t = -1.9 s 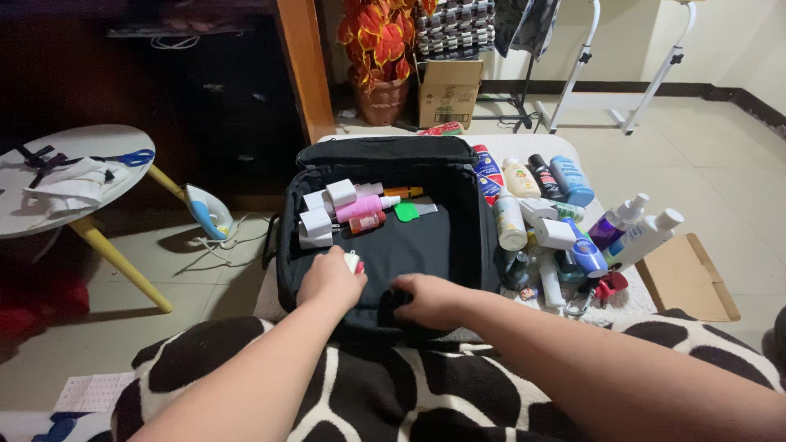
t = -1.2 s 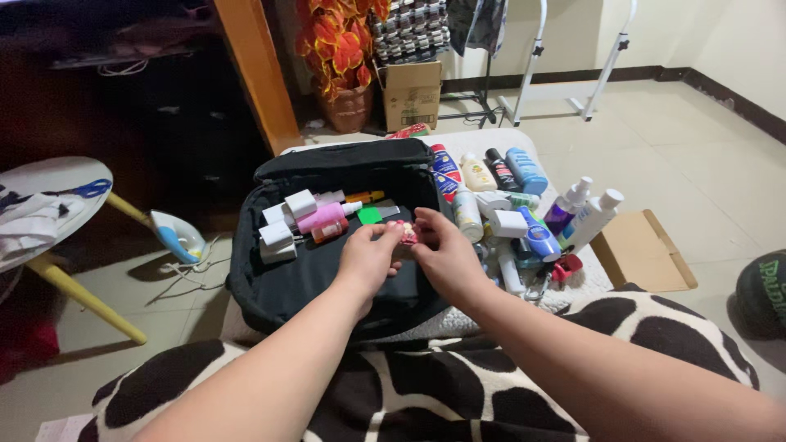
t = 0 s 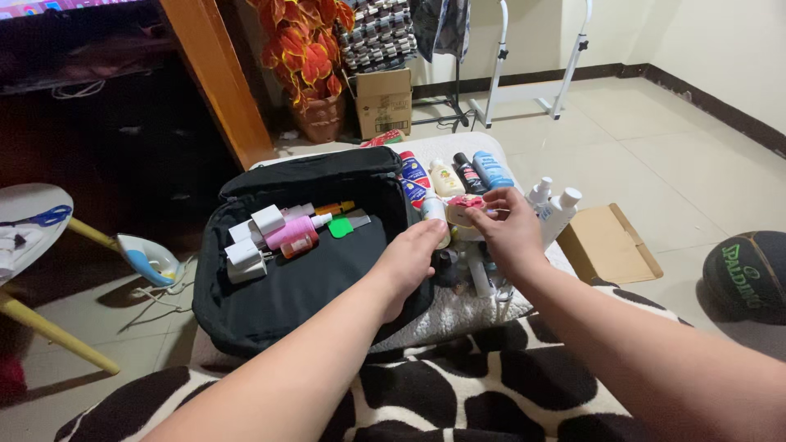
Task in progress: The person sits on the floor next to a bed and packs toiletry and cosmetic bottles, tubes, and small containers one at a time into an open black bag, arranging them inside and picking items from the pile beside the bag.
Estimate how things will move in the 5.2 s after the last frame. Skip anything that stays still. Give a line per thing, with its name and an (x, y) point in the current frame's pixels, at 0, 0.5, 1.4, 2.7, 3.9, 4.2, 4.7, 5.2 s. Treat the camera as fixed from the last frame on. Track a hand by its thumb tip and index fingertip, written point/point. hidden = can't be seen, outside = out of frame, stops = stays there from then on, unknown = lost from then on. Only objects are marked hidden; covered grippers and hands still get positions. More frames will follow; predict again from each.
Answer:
green-handled metal comb: (346, 226) (346, 226) (346, 226) (350, 226) (349, 275) (344, 278) stops
left hand: (439, 226)/(443, 226) (454, 240)/(446, 233) (440, 234)/(436, 230) (324, 309)/(338, 275) (334, 315)/(326, 282) (341, 300)/(335, 278) stops
right hand: (467, 211)/(484, 201) (460, 208)/(467, 197) (450, 202)/(453, 169) (366, 249)/(355, 217) (373, 289)/(370, 280) (377, 292)/(361, 273) (375, 291)/(376, 274) (357, 283)/(366, 278)

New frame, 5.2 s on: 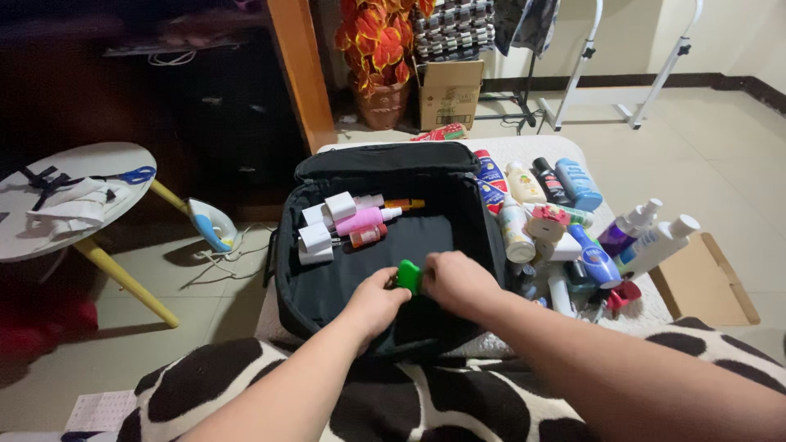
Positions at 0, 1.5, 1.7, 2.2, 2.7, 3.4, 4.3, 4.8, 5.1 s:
green-handled metal comb: (410, 276) (582, 260) (583, 250) (581, 250) (586, 244) (587, 236) (601, 240) stops
left hand: (408, 293)/(404, 272) (587, 318)/(577, 287) (590, 320)/(576, 277) (596, 308)/(582, 268) (589, 309)/(585, 276) (592, 300)/(583, 259) (411, 279)/(410, 256) (365, 254)/(350, 217) (324, 257)/(306, 223)
right hand: (424, 280)/(432, 276) (593, 283)/(584, 271) (597, 271)/(588, 262) (594, 263)/(583, 256) (594, 272)/(594, 254) (586, 256)/(582, 245) (419, 282)/(411, 263) (425, 320)/(405, 274) (426, 322)/(406, 272)

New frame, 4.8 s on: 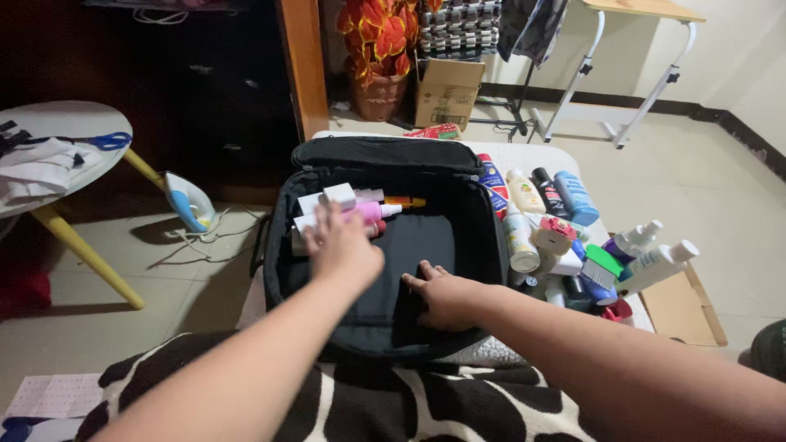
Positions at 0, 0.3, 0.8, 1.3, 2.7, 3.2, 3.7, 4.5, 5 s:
white square charger: (305, 226) (323, 223) (357, 249) (431, 300) stops
white plug adapter: (312, 204) (312, 204) (312, 204) (312, 204) (312, 204) (328, 250) (337, 259) (354, 276) (354, 276)
pink spray bottle: (367, 214) (367, 214) (367, 214) (367, 214) (367, 214) (367, 214) (367, 214) (444, 263) (409, 282)
orange tube: (404, 201) (404, 201) (404, 201) (404, 201) (404, 201) (404, 201) (400, 210) (410, 244) (386, 260)
white bottle with green label: (368, 195) (368, 195) (368, 195) (368, 195) (348, 198) (355, 223) (356, 234) stops
small clear blue container: hidden hidden hidden hidden (295, 227) (295, 227) (295, 227) (296, 246) (371, 253)
left hand: (369, 250)/(355, 209) (323, 249)/(306, 210) (369, 266)/(335, 231) (347, 232)/(310, 200) (377, 242)/(365, 247) (346, 231)/(321, 196) (380, 276)/(363, 255) (349, 257)/(323, 252) (326, 247)/(324, 242)
right hand: (423, 324)/(405, 274) (425, 327)/(406, 273) (423, 318)/(409, 272) (412, 247)/(409, 220) (361, 218)/(364, 194) (382, 231)/(362, 222) (388, 225)/(397, 205) (382, 279)/(375, 248) (394, 294)/(386, 260)

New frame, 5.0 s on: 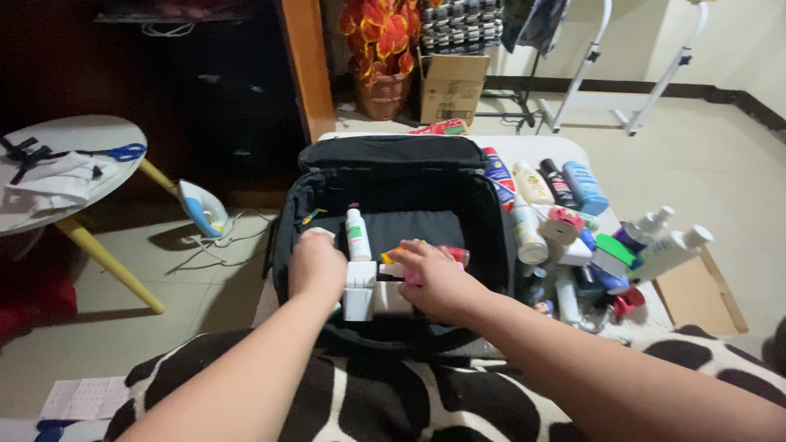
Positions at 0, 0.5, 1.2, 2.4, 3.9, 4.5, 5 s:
small clear blue container: (375, 250) (479, 253) (574, 300) (568, 310) hidden hidden hidden
left hand: (333, 247)/(331, 243) (473, 255)/(465, 237) (540, 298)/(536, 293) (556, 338)/(554, 336) (510, 241)/(523, 234) (331, 224)/(336, 226) (331, 227)/(325, 215)
right hand: (401, 290)/(391, 257) (478, 242)/(477, 226) (565, 284)/(569, 268) (538, 333)/(536, 301) (496, 255)/(507, 220) (352, 249)/(340, 233) (360, 226)/(351, 212)

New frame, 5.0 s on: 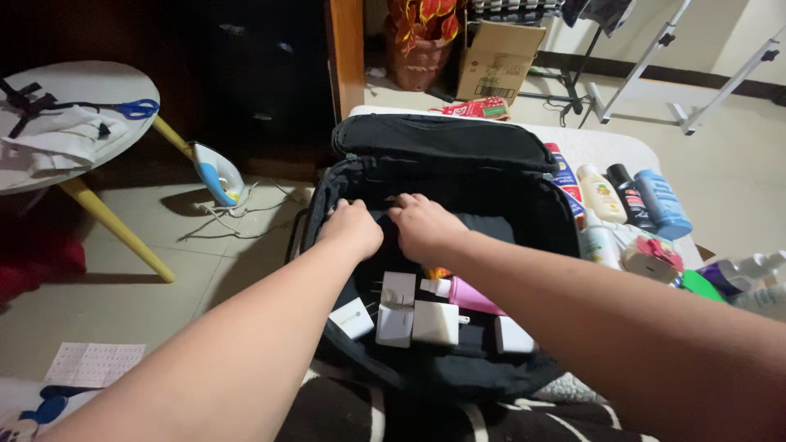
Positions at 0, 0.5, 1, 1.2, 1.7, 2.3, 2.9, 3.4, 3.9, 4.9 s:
white paper scrap: hidden hidden hidden hidden (337, 233) (353, 235) (360, 232) (338, 213) (351, 226) (353, 238)
tiny yellow-green clip: (357, 222) (357, 222) (357, 222) (357, 222) (357, 222) hidden hidden (388, 234) (405, 242) (387, 252)
left hand: (367, 229)/(360, 212) (360, 224)/(355, 212) (365, 224)/(367, 213) (363, 227)/(366, 223) (373, 250)/(369, 246) (364, 253)/(348, 237) (370, 263)/(347, 234) (343, 248)/(341, 236) (336, 245)/(338, 229) (335, 235)/(338, 242)
right hand: (401, 233)/(391, 215) (412, 223)/(392, 200) (405, 228)/(390, 210) (413, 236)/(393, 217) (395, 225)/(380, 210) (373, 230)/(375, 225) (385, 236)/(384, 226) (385, 240)/(389, 230) (404, 243)/(407, 241) (386, 252)/(390, 249)

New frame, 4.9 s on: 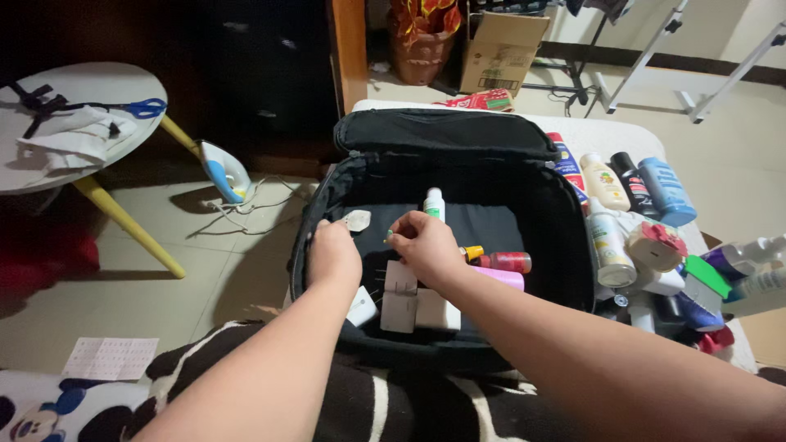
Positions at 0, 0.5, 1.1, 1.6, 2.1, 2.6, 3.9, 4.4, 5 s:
white square charger: (512, 317) (512, 317) (512, 317) (512, 317) (512, 317) (512, 317) hidden hidden (568, 235)
tiny yellow-green clip: (389, 236) (416, 219) (482, 249) (592, 294) (611, 304) (625, 311) hidden hidden hidden
left hand: (339, 222)/(341, 230) (386, 229)/(390, 231) (470, 245)/(482, 249) (571, 276)/(582, 284) (644, 300)/(644, 326) (615, 286)/(605, 308) (488, 338)/(474, 302) (484, 311)/(471, 294) (543, 225)/(554, 227)
right hand: (389, 237)/(392, 234) (416, 221)/(414, 223) (484, 253)/(479, 250) (594, 301)/(584, 293) (646, 327)/(632, 317) (642, 310)/(625, 301) (502, 314)/(502, 304) (495, 321)/(506, 304) (560, 265)/(596, 213)

